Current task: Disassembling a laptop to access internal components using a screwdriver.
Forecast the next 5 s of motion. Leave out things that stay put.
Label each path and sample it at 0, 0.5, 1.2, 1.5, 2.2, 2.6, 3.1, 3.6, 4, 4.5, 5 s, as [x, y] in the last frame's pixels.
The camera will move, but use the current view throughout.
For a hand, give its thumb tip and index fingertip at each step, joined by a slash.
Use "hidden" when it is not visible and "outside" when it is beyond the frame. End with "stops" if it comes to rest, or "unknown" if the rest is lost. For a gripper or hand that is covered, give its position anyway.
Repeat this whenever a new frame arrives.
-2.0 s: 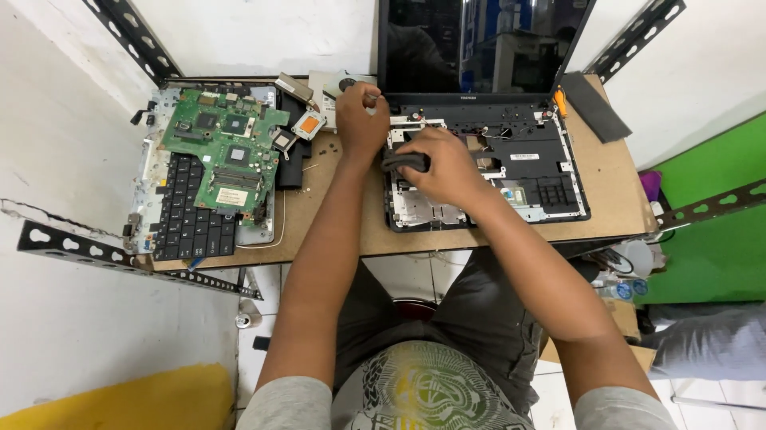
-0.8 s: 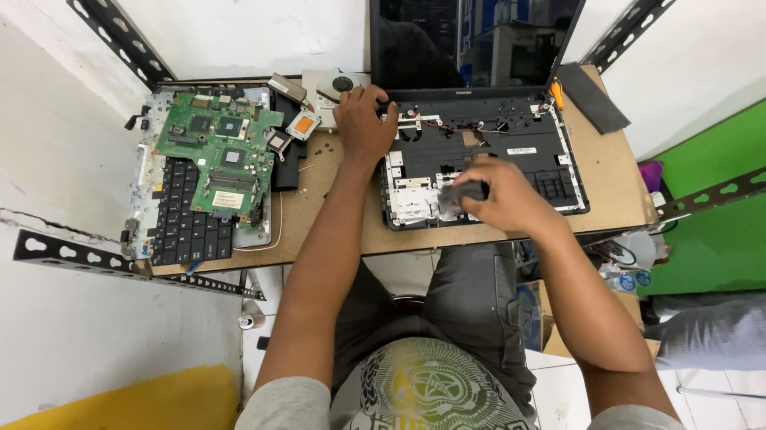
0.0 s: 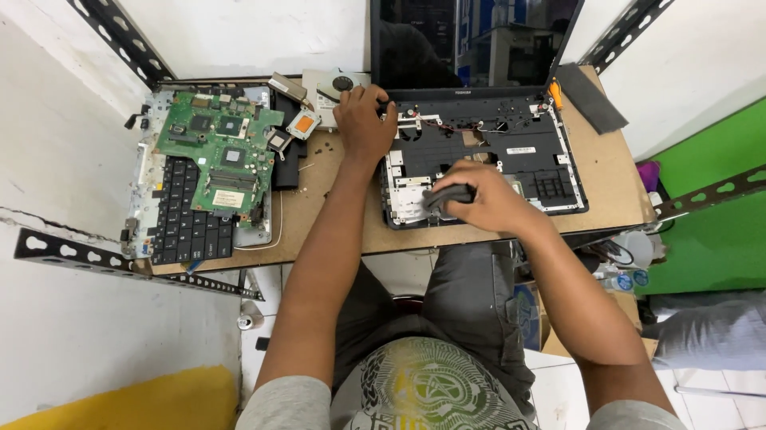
dark gray folded cloth: [448, 197] [456, 199] [464, 200] [468, 216] [476, 191] [476, 189] [461, 195] [461, 193] [460, 193] [461, 193] [459, 204]
right hand: [445, 202]/[431, 191] [455, 203]/[439, 199] [461, 206]/[446, 204] [464, 221]/[447, 226] [477, 199]/[464, 190] [478, 191]/[464, 193] [467, 188]/[452, 196] [464, 190]/[457, 200] [463, 191]/[456, 200] [463, 192]/[451, 196] [459, 209]/[445, 210]

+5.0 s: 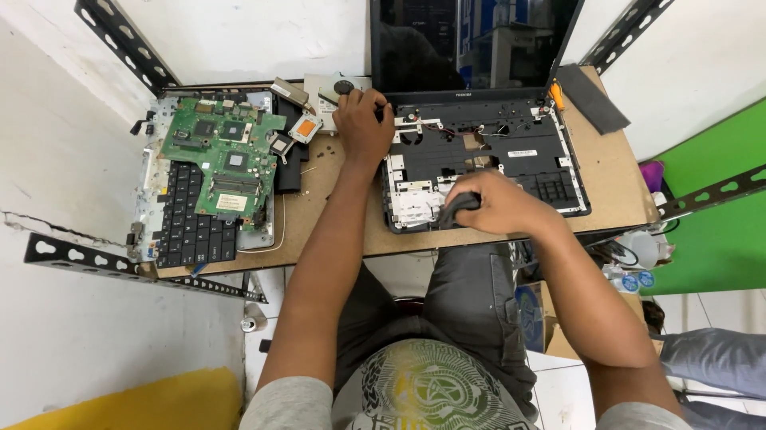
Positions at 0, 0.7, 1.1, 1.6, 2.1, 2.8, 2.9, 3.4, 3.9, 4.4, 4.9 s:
dark gray folded cloth: [458, 207] [458, 204] [462, 213] [465, 217] [472, 215] [436, 214] [431, 207] [431, 204] [436, 203] [460, 195] [469, 191]
right hand: [458, 211]/[444, 212] [459, 214]/[442, 210] [464, 223]/[443, 221] [467, 223]/[446, 224] [470, 220]/[453, 218] [434, 225]/[417, 224] [431, 217]/[409, 212] [432, 211]/[411, 206] [437, 211]/[418, 203] [461, 204]/[444, 194] [472, 196]/[455, 186]

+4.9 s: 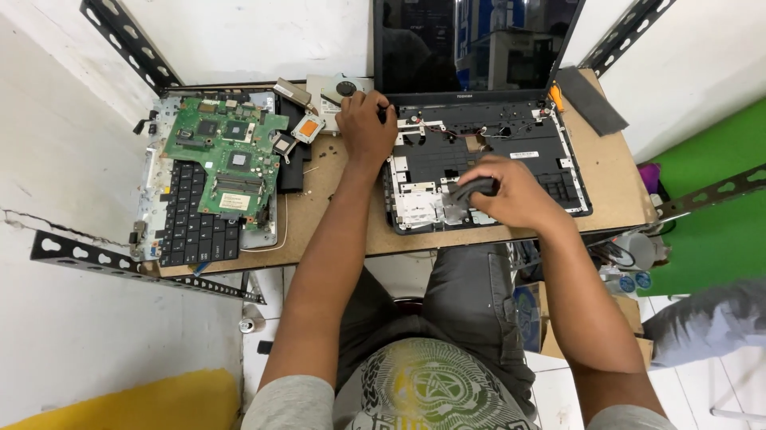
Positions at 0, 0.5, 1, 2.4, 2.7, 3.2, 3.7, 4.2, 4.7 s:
dark gray folded cloth: [473, 191] [470, 188] [470, 189] [469, 197] [472, 197] [474, 196] [474, 192] [472, 194] [476, 175]
right hand: [476, 196]/[458, 186] [473, 194]/[457, 184] [474, 195]/[458, 186] [471, 196]/[455, 194] [471, 195]/[454, 198] [475, 194]/[458, 198] [475, 192]/[458, 193] [471, 193]/[458, 190] [478, 179]/[461, 176]

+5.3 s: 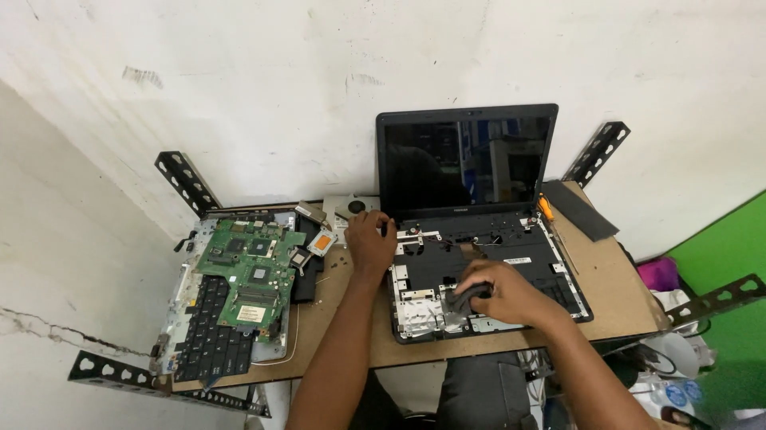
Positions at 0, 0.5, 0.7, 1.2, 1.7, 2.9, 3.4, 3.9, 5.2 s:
dark gray folded cloth: [470, 295] [534, 258] [573, 247] [599, 254] [595, 269] stops
thin black hand tool: [347, 221] [347, 221] [350, 219] [351, 219] [350, 220] [347, 220] [403, 228] [413, 238] [414, 238]
left hand: [389, 222]/[387, 225] [390, 224]/[388, 225] [390, 223]/[388, 225] [392, 221]/[390, 223] [391, 222]/[389, 224] [389, 221]/[387, 223] [411, 229]/[412, 226] [421, 238]/[423, 238] [423, 239]/[423, 238]
right hand: [473, 301]/[456, 299] [534, 270]/[523, 249] [567, 254]/[567, 234] [599, 264]/[607, 248] [596, 289]/[596, 247] [478, 243]/[469, 232] [474, 240]/[474, 235] [453, 247]/[450, 243] [446, 235]/[444, 233]

